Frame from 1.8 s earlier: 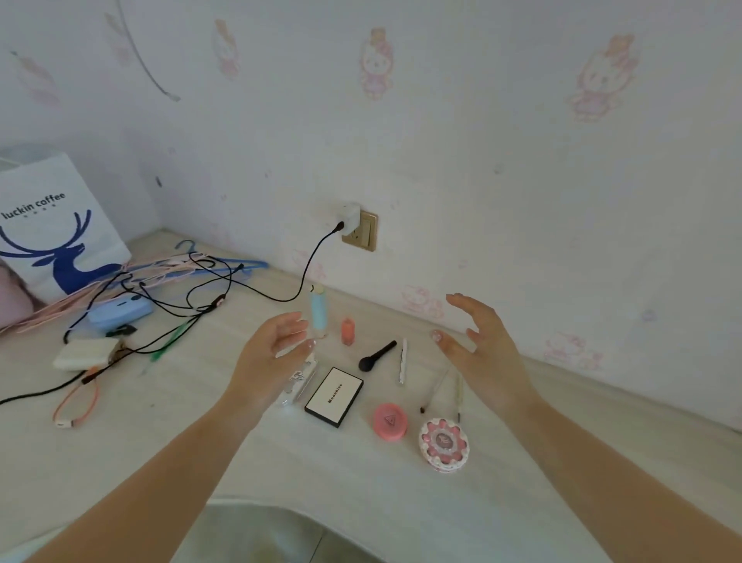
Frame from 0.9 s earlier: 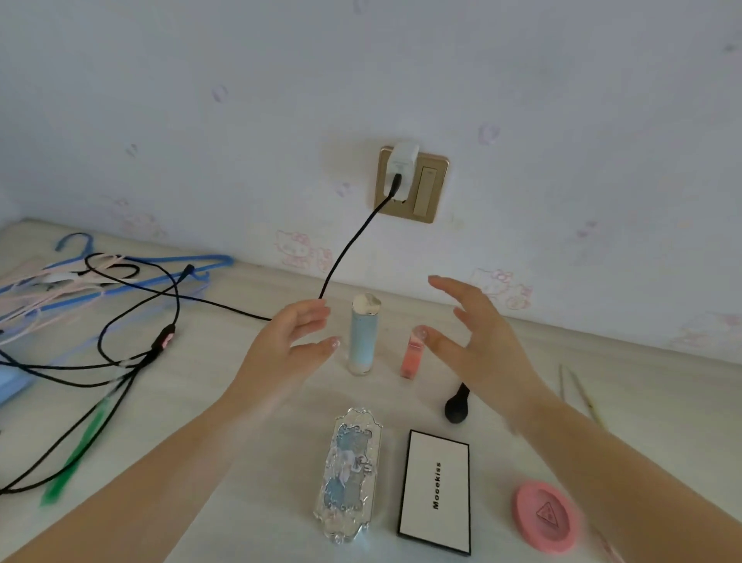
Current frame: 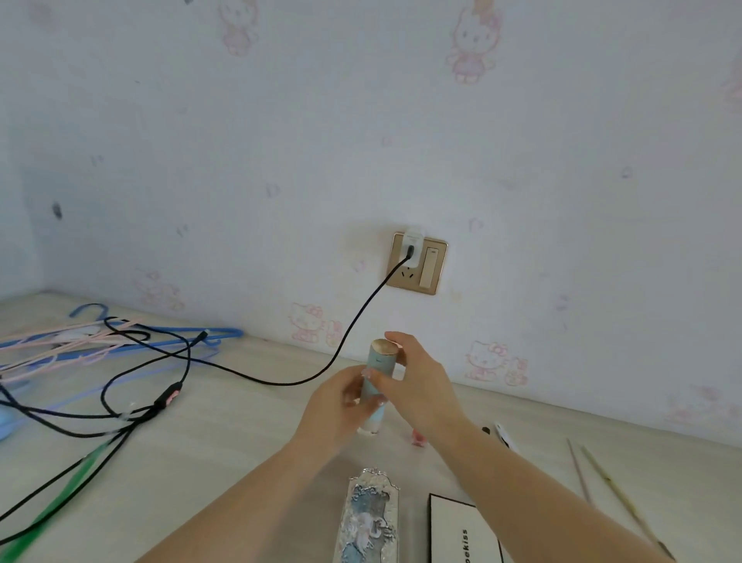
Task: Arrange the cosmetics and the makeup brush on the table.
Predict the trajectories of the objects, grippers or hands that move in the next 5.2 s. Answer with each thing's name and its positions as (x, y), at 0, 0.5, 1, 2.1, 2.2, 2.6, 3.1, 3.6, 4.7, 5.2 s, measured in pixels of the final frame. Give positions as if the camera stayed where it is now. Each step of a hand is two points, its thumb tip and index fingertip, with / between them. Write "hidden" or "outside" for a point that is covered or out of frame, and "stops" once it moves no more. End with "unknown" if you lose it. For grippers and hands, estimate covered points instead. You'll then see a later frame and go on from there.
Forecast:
light blue foundation bottle: (372, 409) (333, 398) (295, 397) stops
light blue bottle cap: (383, 358) (347, 334) (347, 380) hidden hidden (326, 417) stops
coral lip gloss bottle: (419, 439) (419, 439) (419, 439) (419, 439) (419, 439) (417, 434) (422, 435) (418, 436) (410, 450) (397, 430)
coral lip gloss applicator cap: (424, 410) (424, 410) (424, 410) (424, 410) (424, 410) (427, 409) (449, 432) (450, 431) (477, 448) (487, 426)
left hand: (378, 400)/(382, 379) (345, 389)/(342, 347) (305, 397)/(295, 377) (347, 421)/(342, 396) (374, 430)/(372, 401) (421, 433)/(404, 392) (438, 451)/(437, 428) (432, 454)/(431, 431) (415, 467)/(415, 441) (402, 442)/(400, 426)
right hand: (365, 369)/(382, 333) (335, 346)/(342, 332) (340, 388)/(345, 354) (403, 371)/(401, 342) (420, 378)/(414, 353) (426, 413)/(419, 391) (445, 404)/(445, 440) (430, 444)/(433, 403) (483, 463)/(472, 440) (490, 447)/(494, 427)

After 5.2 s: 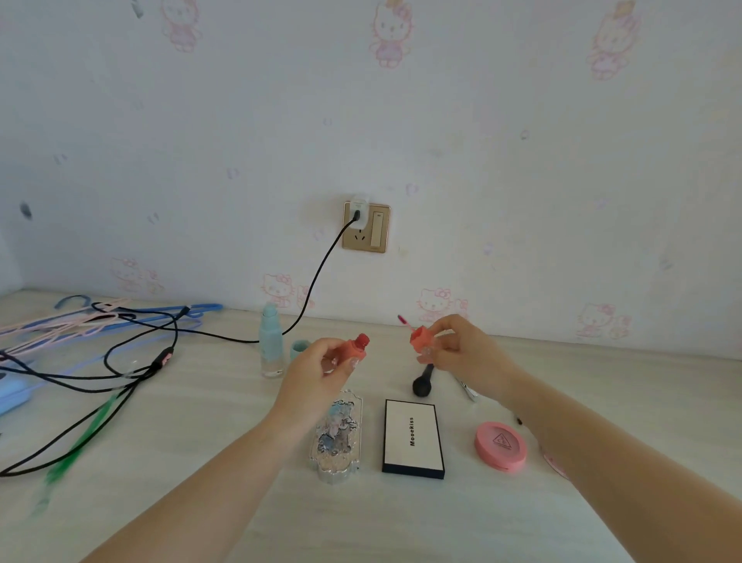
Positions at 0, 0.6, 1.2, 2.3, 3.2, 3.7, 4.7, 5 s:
coral lip gloss bottle: (352, 349) (362, 362) stops
coral lip gloss applicator cap: (420, 338) (387, 343) (379, 360) stops
black powder brush: (424, 381) (424, 381) (424, 381) (435, 376) (285, 397) (252, 394) stops
left hand: (357, 358)/(355, 346) (366, 373)/(359, 360) (368, 374)/(347, 340) (433, 386)/(427, 379) (270, 405)/(274, 389) (239, 398)/(242, 384) (312, 349)/(312, 328) (416, 347)/(418, 329)
right hand: (422, 353)/(425, 338) (384, 351)/(390, 343) (385, 355)/(393, 337) (434, 376)/(431, 370) (321, 409)/(321, 398) (286, 395)/(287, 390) (341, 373)/(345, 348) (445, 364)/(445, 341)

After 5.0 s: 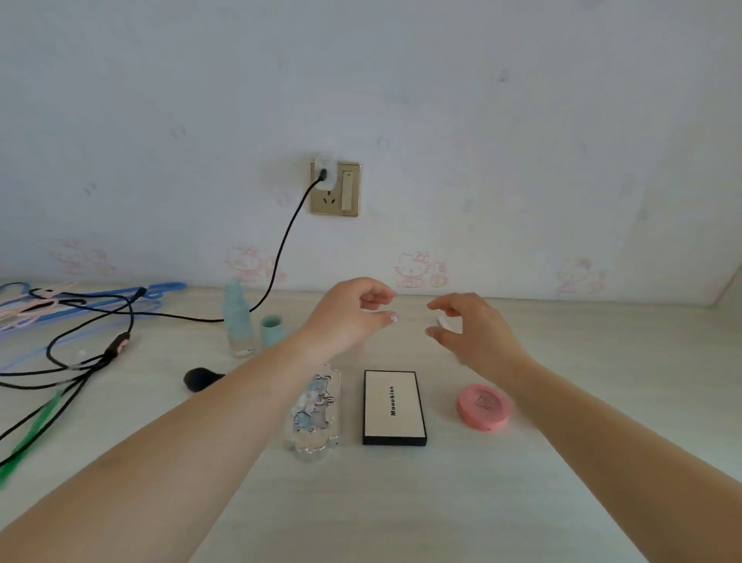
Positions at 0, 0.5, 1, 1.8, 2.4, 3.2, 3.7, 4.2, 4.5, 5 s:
silver makeup pen: (443, 322) (443, 322) (444, 337) (368, 351) (247, 377) (172, 418) (190, 413) stops
silver pen cap: (462, 355) (462, 355) (468, 344) (421, 354) (301, 376) (258, 413) stops
left hand: (395, 314)/(397, 295) (434, 332)/(448, 310) (449, 338)/(443, 332) (379, 351)/(374, 347) (260, 378)/(259, 370) (179, 420)/(189, 408) (201, 409)/(208, 400) (207, 393)/(214, 374) (317, 354)/(321, 343) (470, 349)/(471, 337)
right hand: (427, 329)/(426, 306) (461, 337)/(462, 323) (460, 338)/(461, 337) (403, 360)/(409, 347) (278, 392)/(286, 348) (252, 417)/(250, 404) (251, 406)/(254, 400) (258, 396)/(265, 360) (372, 355)/(376, 328) (518, 349)/(517, 332)

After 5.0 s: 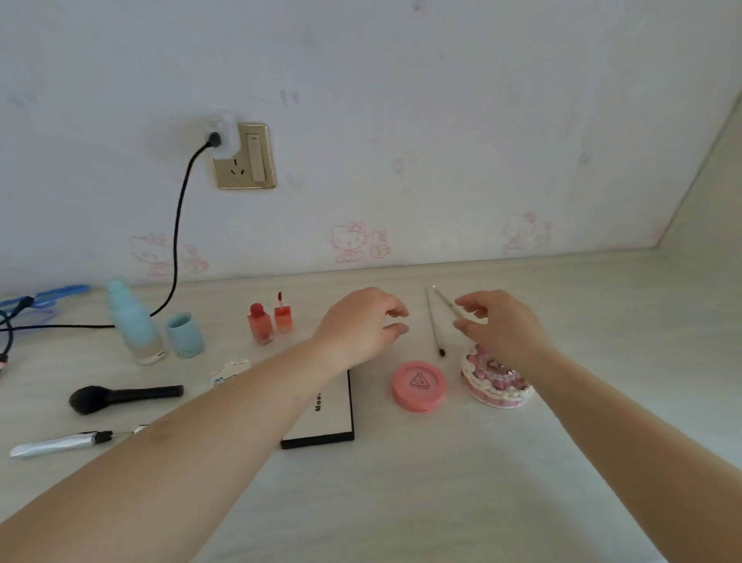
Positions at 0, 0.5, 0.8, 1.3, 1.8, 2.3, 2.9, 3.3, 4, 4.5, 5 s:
thin pale pink eyeshadow brush: (435, 322) (427, 332) (421, 328) (384, 319) (176, 429) (145, 450) (170, 446) stops
thin yellow makeup brush: (450, 304) (450, 304) (450, 304) (450, 304) (450, 304) (450, 304) (450, 304) (454, 310) (461, 318) (437, 294) (234, 387)
left hand: (404, 324)/(406, 310) (422, 321)/(424, 316) (416, 321)/(411, 318) (352, 324)/(353, 323) (62, 467)/(51, 468) (12, 492)/(29, 425) (75, 415)/(78, 377) (346, 330)/(355, 311) (452, 311)/(459, 298) (421, 285)/(415, 286) (186, 405)/(212, 388)
right hand: (455, 319)/(455, 299) (432, 327)/(430, 324) (433, 318)/(426, 318) (421, 319)/(415, 314) (216, 435)/(205, 436) (168, 455)/(162, 452) (218, 383)/(213, 368) (413, 326)/(410, 311) (471, 322)/(469, 318) (454, 296)/(449, 296) (270, 386)/(245, 385)

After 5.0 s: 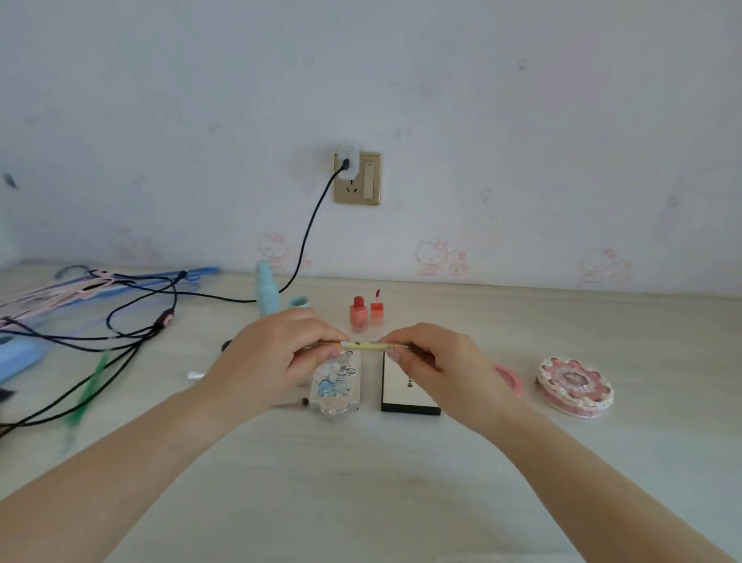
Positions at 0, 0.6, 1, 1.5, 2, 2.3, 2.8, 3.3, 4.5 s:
thin yellow makeup brush: (365, 346) (280, 380) (259, 394) (222, 403) (205, 425) (206, 422) (216, 421) stops
ornate silver and blue eyeshadow palette: (336, 383) (336, 383) (336, 383) (336, 383) (336, 383) (336, 383) (336, 383) (323, 376) (390, 327)
left hand: (341, 348)/(350, 343) (255, 385)/(273, 377) (243, 399)/(261, 389) (210, 412)/(224, 399) (183, 430)/(184, 426) (184, 425)/(193, 417) (179, 412)/(188, 399) (273, 357)/(283, 346) (373, 308)/(405, 310)
right hand: (392, 349)/(375, 345) (312, 377)/(290, 378) (294, 388)/(273, 390) (271, 394)/(250, 394) (243, 420)/(246, 409) (248, 433)/(254, 424) (278, 391)/(278, 370) (300, 397)/(328, 336) (363, 350)/(397, 287)

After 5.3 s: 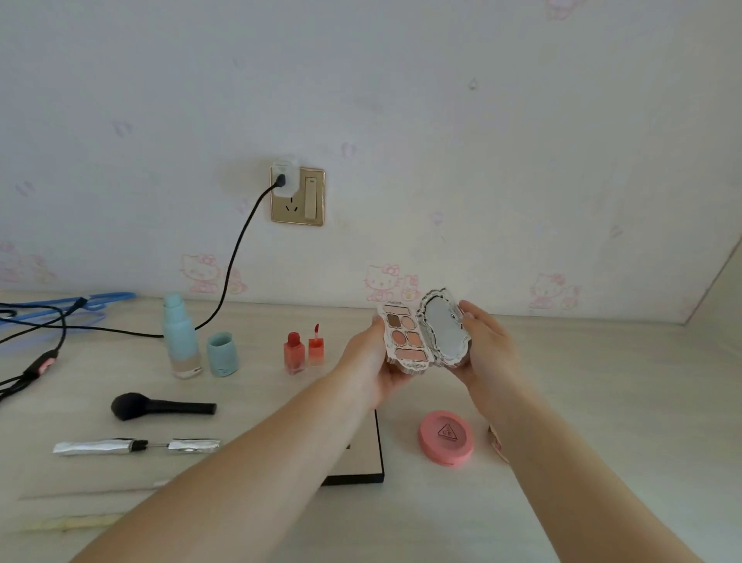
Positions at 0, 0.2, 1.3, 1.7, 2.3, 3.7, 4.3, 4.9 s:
ornate silver and blue eyeshadow palette: (420, 334) (414, 338) (394, 356) stops
black-edged Mooekiss compact: (357, 453) (357, 453) (357, 453) (357, 453) (324, 424) (522, 379) (532, 352) (503, 367)
left hand: (383, 311)/(413, 327) (380, 322)/(400, 327) (345, 363)/(349, 327) (322, 412)/(319, 373) (313, 424)/(304, 346) (485, 358)/(516, 364) (486, 348)/(496, 344) (487, 356)/(478, 358)
right hand: (455, 322)/(444, 304) (447, 334)/(438, 310) (416, 344)/(418, 314) (323, 453)/(356, 378) (307, 484)/(327, 396) (555, 356)/(539, 387) (581, 344)/(566, 350) (536, 359)/(522, 362)

